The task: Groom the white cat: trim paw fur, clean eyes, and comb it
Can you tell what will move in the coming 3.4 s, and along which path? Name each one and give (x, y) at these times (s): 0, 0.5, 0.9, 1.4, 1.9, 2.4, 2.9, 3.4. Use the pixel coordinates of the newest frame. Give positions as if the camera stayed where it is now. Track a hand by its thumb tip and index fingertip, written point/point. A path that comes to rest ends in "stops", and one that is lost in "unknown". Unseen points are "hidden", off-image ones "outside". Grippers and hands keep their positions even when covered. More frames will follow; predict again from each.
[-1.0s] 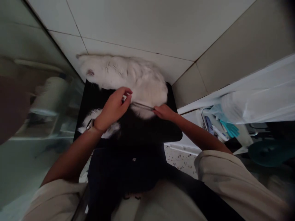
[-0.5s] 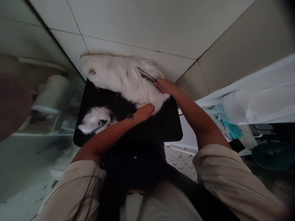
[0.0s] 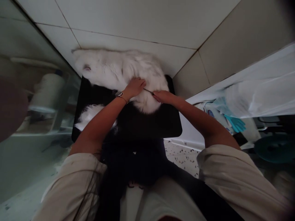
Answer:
metal grooming comb: (148, 91) (141, 103) (143, 107) (142, 112) (157, 92) (151, 99) (149, 106) (153, 101)
left hand: (144, 82)/(144, 86) (152, 91)/(145, 96) (155, 101)/(148, 103) (152, 101)/(149, 105) (146, 99)/(145, 101) (142, 93)/(142, 95) (143, 97)/(149, 101) unknown
right hand: (152, 96)/(155, 97) (152, 107)/(152, 106) (153, 111)/(153, 110) (153, 119)/(155, 120) (163, 105)/(165, 108) (155, 106)/(159, 110) (154, 114)/(159, 117) (158, 112)/(160, 115)

